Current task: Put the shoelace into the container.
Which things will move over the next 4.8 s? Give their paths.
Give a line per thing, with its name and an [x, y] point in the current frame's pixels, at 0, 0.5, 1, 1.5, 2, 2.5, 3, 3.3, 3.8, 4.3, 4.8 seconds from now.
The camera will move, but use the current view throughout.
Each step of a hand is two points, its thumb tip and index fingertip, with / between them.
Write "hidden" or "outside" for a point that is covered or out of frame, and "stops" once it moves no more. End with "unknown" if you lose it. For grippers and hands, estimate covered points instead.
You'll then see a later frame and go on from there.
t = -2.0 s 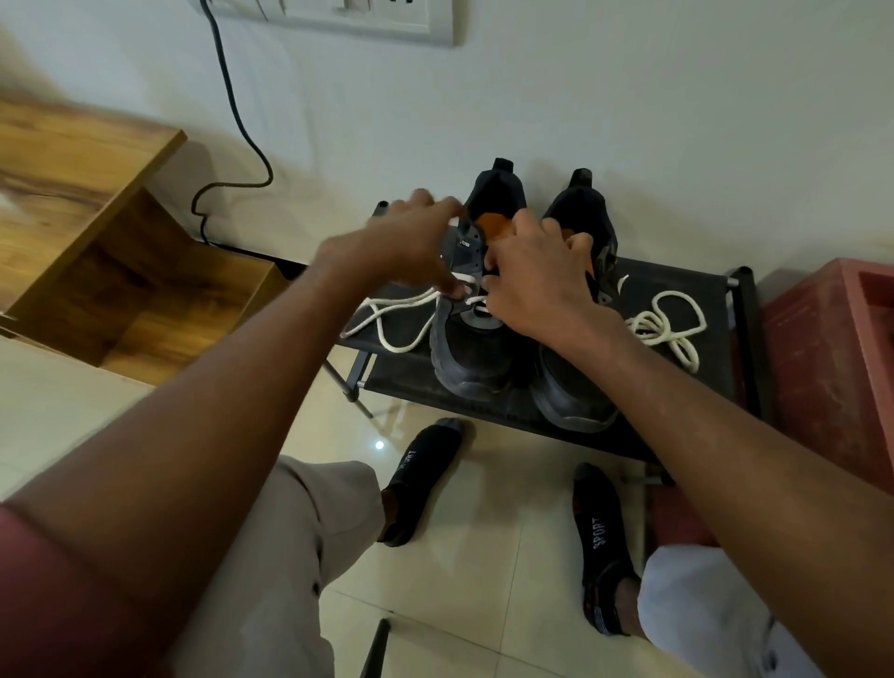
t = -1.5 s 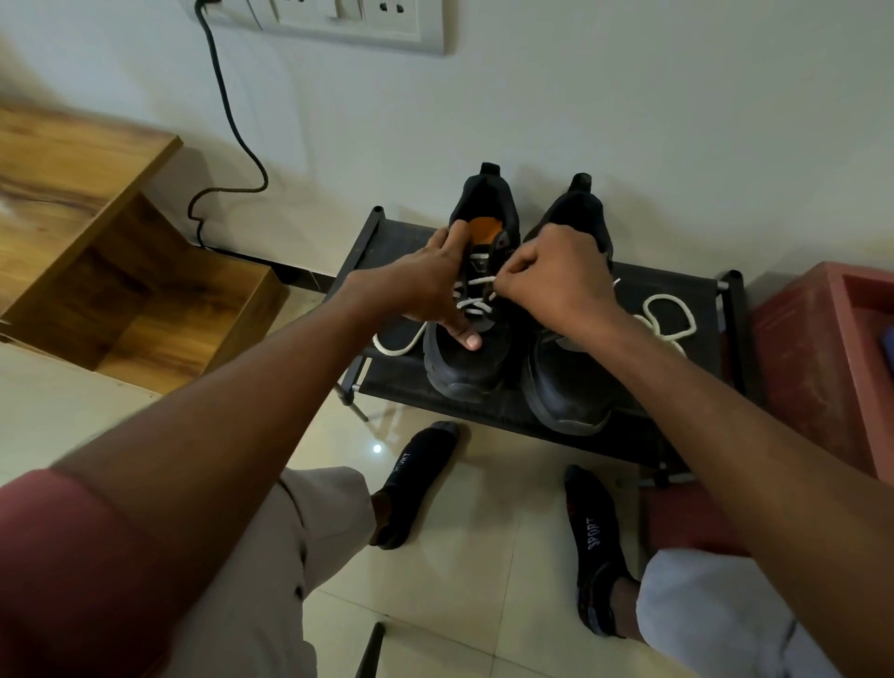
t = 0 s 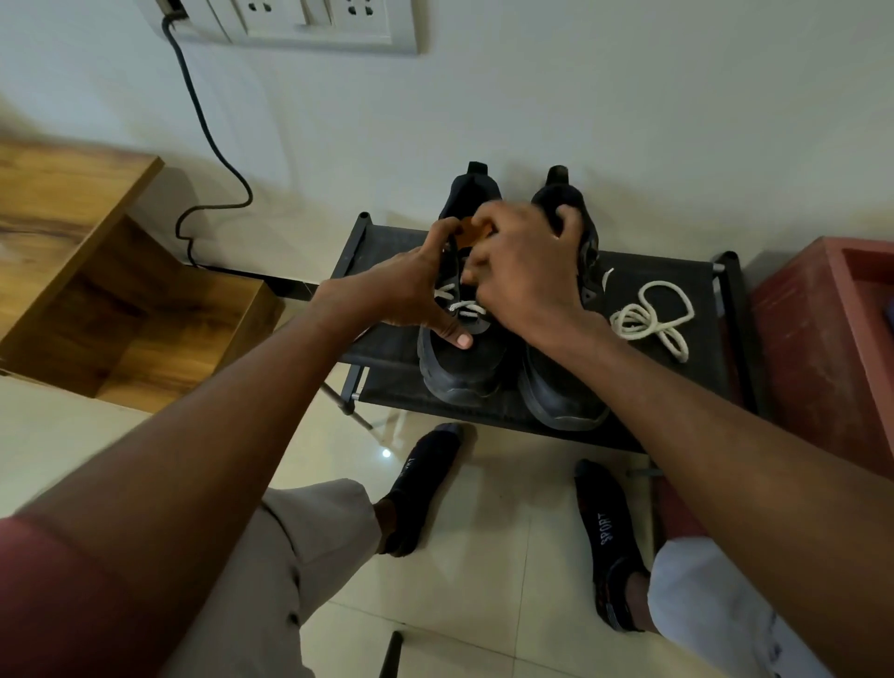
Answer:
white shoelace: [465, 306] [469, 289] [465, 296] [469, 305] [526, 289] [492, 298] [483, 304] [475, 305] [475, 307] [495, 302] [495, 295]
left hand: [469, 345]/[458, 225] [468, 347]/[462, 227] [470, 346]/[463, 230] [466, 344]/[453, 240] [487, 314]/[467, 300] [477, 311]/[465, 300] [468, 301]/[468, 295] [459, 287]/[456, 282] [469, 287]/[460, 287] [480, 303]/[470, 297] [482, 309]/[462, 292]
right hand: [473, 271]/[468, 273] [483, 283]/[479, 235] [470, 240]/[466, 245] [501, 222]/[488, 235] [540, 111]/[534, 141] [477, 351]/[489, 252] [473, 362]/[482, 253] [474, 360]/[487, 246] stops

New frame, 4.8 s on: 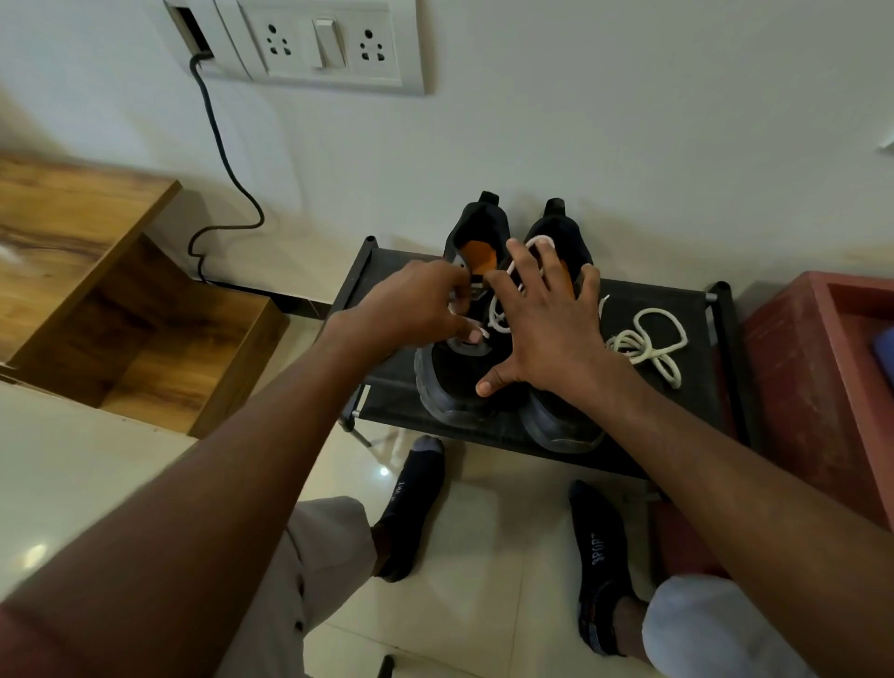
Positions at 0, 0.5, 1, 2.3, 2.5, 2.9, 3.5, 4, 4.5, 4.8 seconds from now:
white shoelace: [493, 319] [450, 303] [457, 313] [496, 330] [489, 329] [475, 330] [467, 326] [433, 313] [423, 342] [455, 321]
left hand: [480, 332]/[461, 316] [458, 228]/[450, 233] [472, 243]/[475, 243] [485, 328]/[476, 317] [477, 329]/[465, 321] [468, 329]/[468, 322] [469, 323]/[462, 317] [445, 255]/[451, 255] [483, 316]/[471, 308] [479, 291]/[469, 298]
right hand: [474, 386]/[491, 270] [477, 387]/[490, 272] [477, 389]/[490, 275] [479, 383]/[489, 276] [493, 300]/[500, 276] [483, 320]/[505, 315] [509, 299]/[499, 292] [449, 380]/[478, 275] [459, 378]/[482, 276] [464, 378]/[484, 285]

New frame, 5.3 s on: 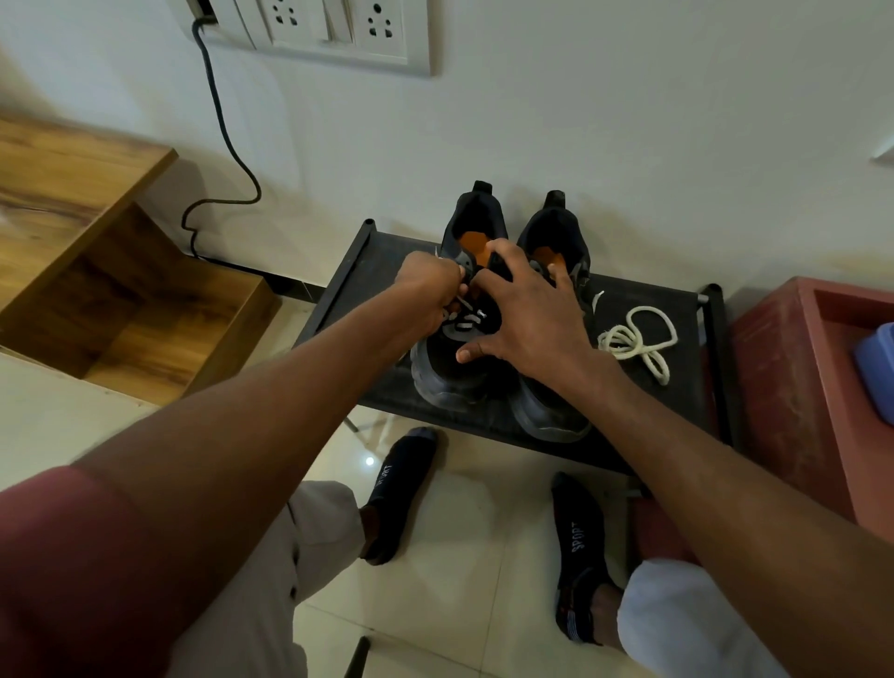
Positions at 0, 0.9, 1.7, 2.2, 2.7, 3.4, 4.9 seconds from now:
white shoelace: [465, 313] [472, 306] [447, 319] [436, 318] [413, 312] [449, 315] [461, 323]
left hand: [453, 274]/[460, 283] [447, 269]/[453, 268] [469, 311]/[468, 309] [458, 302]/[455, 304] [400, 299]/[392, 297] [451, 376]/[478, 251] [453, 371]/[462, 237]
right hand: [456, 341]/[470, 288] [496, 298]/[478, 293] [490, 305]/[491, 309] [489, 315]/[480, 281] [478, 292]/[472, 289] [486, 292]/[491, 288] [503, 227]/[509, 227]

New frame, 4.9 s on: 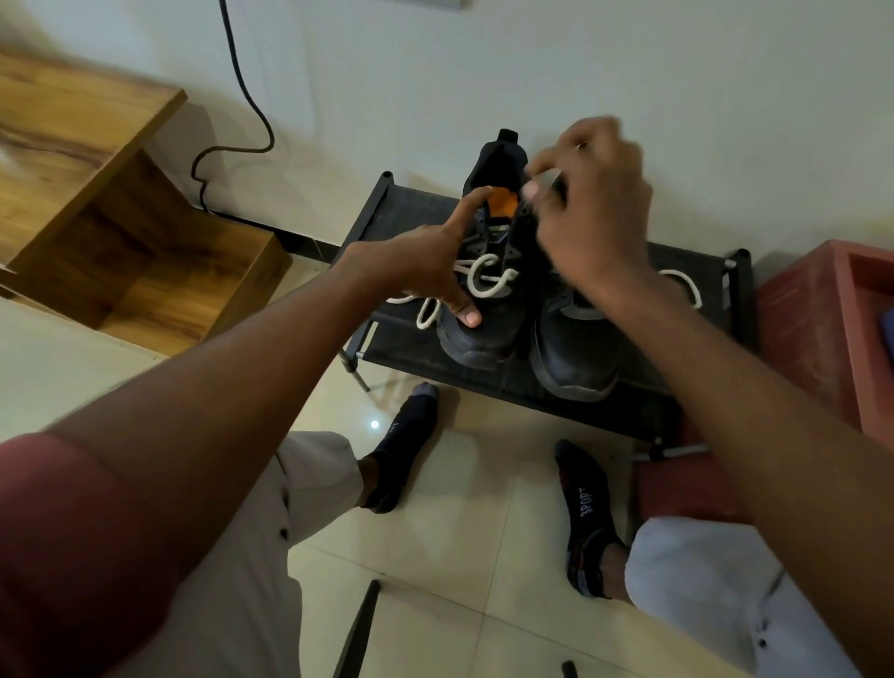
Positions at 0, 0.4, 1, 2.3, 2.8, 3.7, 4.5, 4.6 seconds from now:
white shoelace: [483, 277] [484, 291] [503, 255] [474, 268] [540, 269] [525, 249] [513, 289] [516, 290]
left hand: [472, 326]/[486, 188] [475, 326]/[492, 189] [476, 326]/[491, 191] [475, 321]/[489, 193] [472, 318]/[495, 191] [503, 338]/[501, 200] [515, 337]/[504, 203] [515, 337]/[505, 204]
right hand: [532, 175]/[537, 176] [482, 269]/[494, 248] [558, 224]/[540, 185] [489, 258]/[493, 247] [634, 121]/[613, 128] [555, 214]/[548, 223] [506, 288]/[522, 273] [513, 289]/[525, 275]

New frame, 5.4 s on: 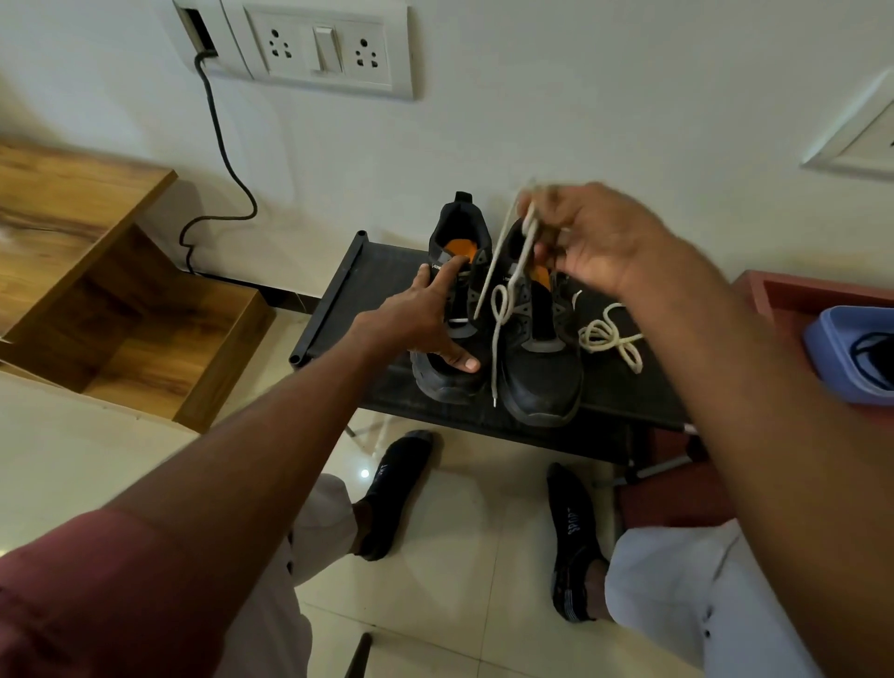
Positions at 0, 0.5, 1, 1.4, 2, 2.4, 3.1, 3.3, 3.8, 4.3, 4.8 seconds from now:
white shoelace: [510, 280] [480, 292] [504, 315] [498, 334] [494, 329] [492, 317] [493, 324] [490, 323] [492, 284] [499, 314] [539, 246]
black shoe with orange insole: [453, 305] [457, 305] [458, 302] [455, 302] [456, 304] [455, 303] [457, 304] [456, 305] [457, 306] [459, 305] [486, 300]
left hand: [478, 374]/[468, 257] [472, 373]/[466, 257] [479, 365]/[465, 254] [472, 359]/[462, 306] [443, 319]/[431, 318] [435, 317]/[431, 319] [440, 314]/[434, 321] [433, 299]/[431, 300] [468, 318]/[474, 266] [462, 332]/[460, 314] [520, 222]/[521, 245]
right hand: [532, 216]/[516, 206] [472, 311]/[488, 301] [497, 293]/[498, 294] [499, 298]/[494, 290] [469, 296]/[492, 301] [486, 303]/[499, 291] [493, 303]/[498, 291] [506, 292]/[509, 292] [461, 285]/[486, 300] [494, 306]/[500, 306] [540, 169]/[530, 178]

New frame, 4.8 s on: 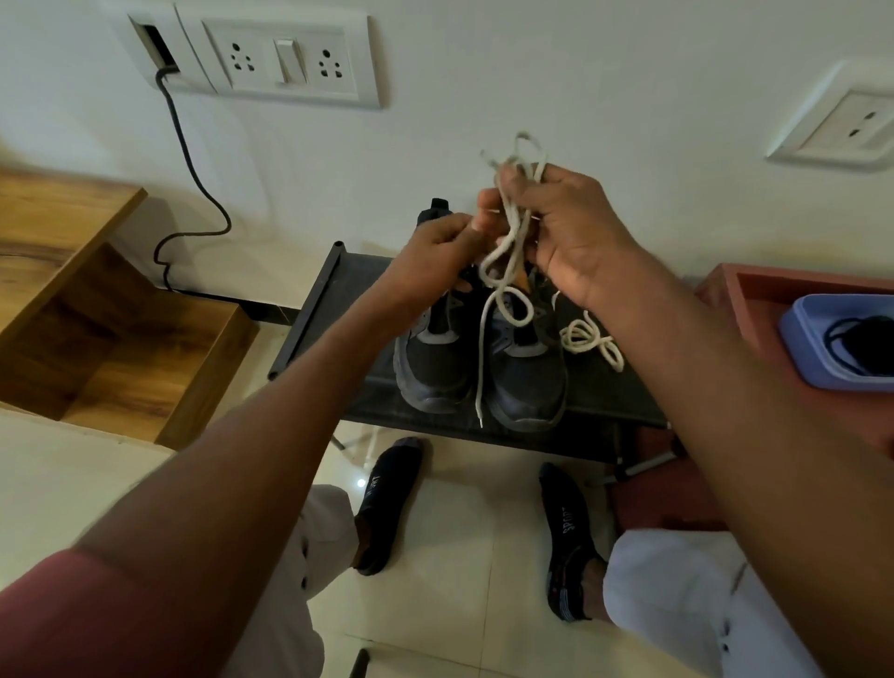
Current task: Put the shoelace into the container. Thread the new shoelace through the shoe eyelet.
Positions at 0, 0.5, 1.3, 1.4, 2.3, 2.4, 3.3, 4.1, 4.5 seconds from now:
white shoelace: [508, 252] [601, 235] [618, 298] [611, 318] [600, 330] stops
black shoe with orange insole: [525, 335] [525, 335] [521, 324] [522, 324] [515, 313] [511, 312] [522, 313] stops
black shoelace: [862, 345] [862, 345] [862, 345] [862, 345] [862, 345] [862, 345] [862, 345] [821, 340] [846, 335]
left hand: [490, 228]/[493, 251] [518, 161]/[521, 223] [576, 365]/[557, 301] [575, 380]/[555, 302] [481, 346]/[394, 299] [474, 343]/[390, 294] [655, 242]/[656, 237] [824, 384]/[850, 340] [845, 356]/[852, 314]
right hand: [504, 176]/[496, 184] [577, 232]/[581, 224] [614, 296]/[617, 298] [608, 303]/[610, 304] [481, 348]/[550, 303] [476, 345]/[547, 305] [705, 274]/[690, 275] [881, 345]/outside outside

